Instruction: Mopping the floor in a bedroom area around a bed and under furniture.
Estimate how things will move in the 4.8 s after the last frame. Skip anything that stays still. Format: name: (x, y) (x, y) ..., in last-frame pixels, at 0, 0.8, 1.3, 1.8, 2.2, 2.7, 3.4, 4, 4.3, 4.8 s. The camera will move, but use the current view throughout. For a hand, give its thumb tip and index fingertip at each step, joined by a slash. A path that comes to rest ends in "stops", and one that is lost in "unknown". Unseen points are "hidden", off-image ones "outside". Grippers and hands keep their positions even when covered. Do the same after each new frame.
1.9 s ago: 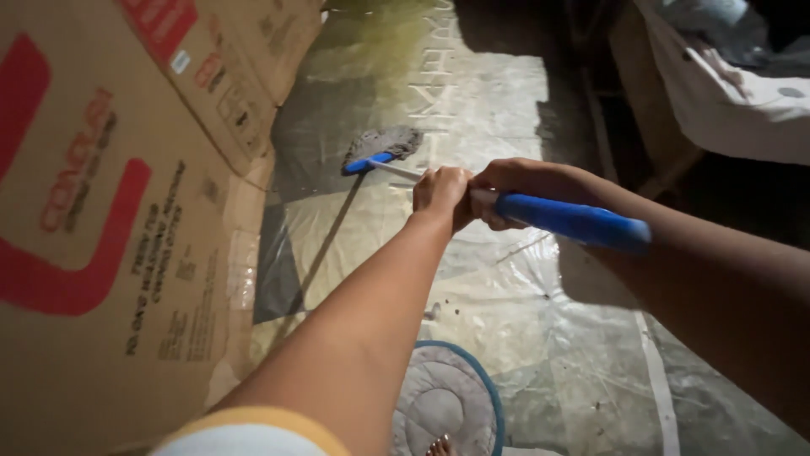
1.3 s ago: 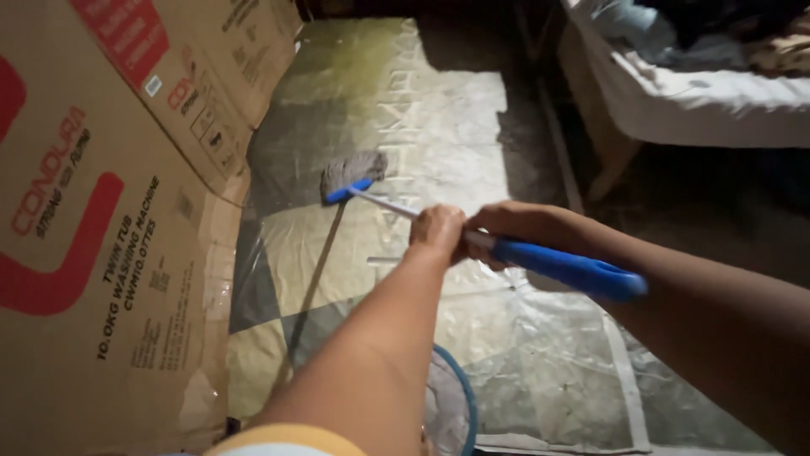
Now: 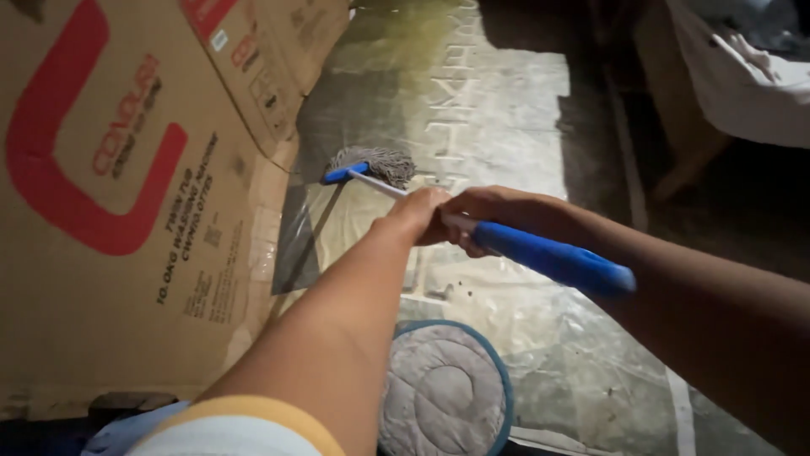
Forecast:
string mop with blue grip: (402, 195) (458, 335) (417, 272) (340, 231) (370, 269) (447, 452) (350, 430) outside outside outside
left hand: (457, 230)/(455, 231) (534, 373)/(528, 364) (477, 303)/(483, 295) (386, 236)/(392, 255) (427, 272)/(422, 277) outside/(524, 432) outside/(425, 443) outside outside outside
right hand: (452, 242)/(464, 249) (546, 387)/(556, 407) (477, 298)/(496, 329) (367, 251)/(358, 276) (436, 291)/(436, 321) outside outside outside outside outside

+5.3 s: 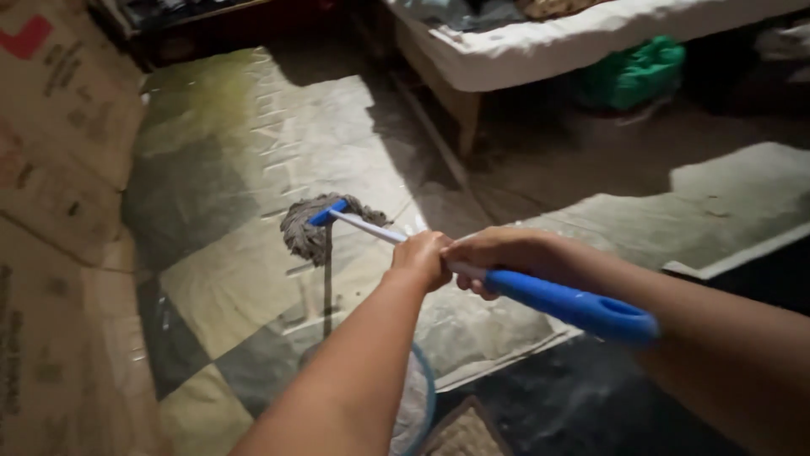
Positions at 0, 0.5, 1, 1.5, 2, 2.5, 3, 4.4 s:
string mop with blue grip: (396, 238) (372, 240) (463, 315) (538, 326) (418, 271) (444, 271) (625, 379) (587, 363)
left hand: (448, 268)/(450, 261) (412, 268)/(422, 264) (531, 329)/(529, 303) (618, 294)/(633, 284) (470, 270)/(474, 265) (492, 271)/(493, 267) (682, 358)/(680, 352) (625, 375)/(636, 364)
right hand: (454, 250)/(456, 278) (410, 255)/(420, 279) (580, 324)/(541, 321) (717, 316)/(687, 297) (477, 291)/(473, 284) (529, 290)/(521, 279) outside (702, 455)/(692, 449)

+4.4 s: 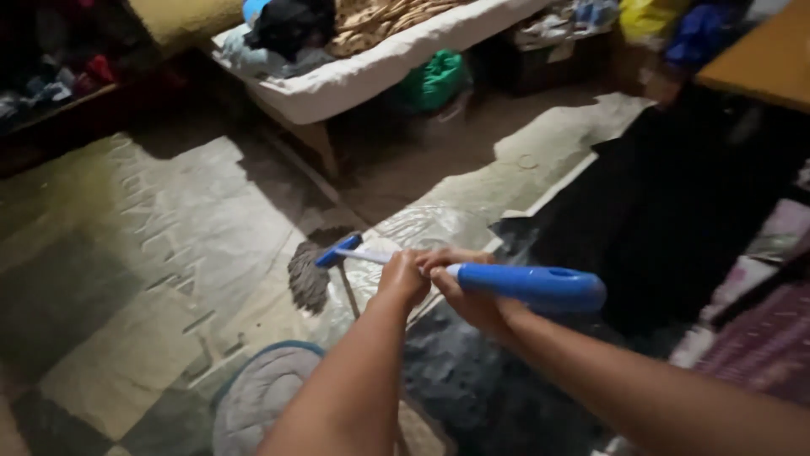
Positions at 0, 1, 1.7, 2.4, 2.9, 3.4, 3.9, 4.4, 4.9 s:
string mop with blue grip: (383, 260) (347, 208) (364, 228) (489, 340) (509, 362) (521, 384) (520, 359) (475, 288) (522, 335)
left hand: (429, 268)/(436, 258) (400, 208)/(396, 206) (411, 234)/(417, 230) (547, 346)/(535, 335) (560, 378)/(550, 365) (594, 404)/(581, 383) (588, 393)/(573, 376) (522, 335)/(526, 315) (570, 350)/(562, 340)
right hand: (433, 272)/(427, 271) (391, 200)/(381, 201) (394, 242)/(384, 239) (576, 386)/(556, 373) (569, 403)/(567, 404) (628, 402)/(582, 391) (584, 394)/(597, 419) (513, 325)/(520, 342) (561, 367)/(571, 391)

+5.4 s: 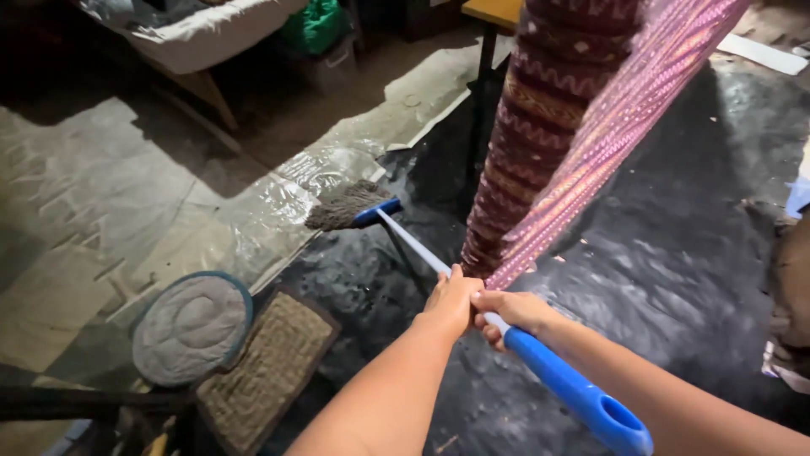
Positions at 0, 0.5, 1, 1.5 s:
string mop with blue grip: (433, 261) (422, 231) (399, 144) (419, 185)
left hand: (478, 299)/(481, 289) (453, 280)/(457, 262) (419, 171)/(413, 145) (445, 228)/(446, 203)
right hand: (475, 295)/(480, 313) (452, 263)/(452, 270) (412, 153)/(412, 166) (440, 203)/(440, 216)

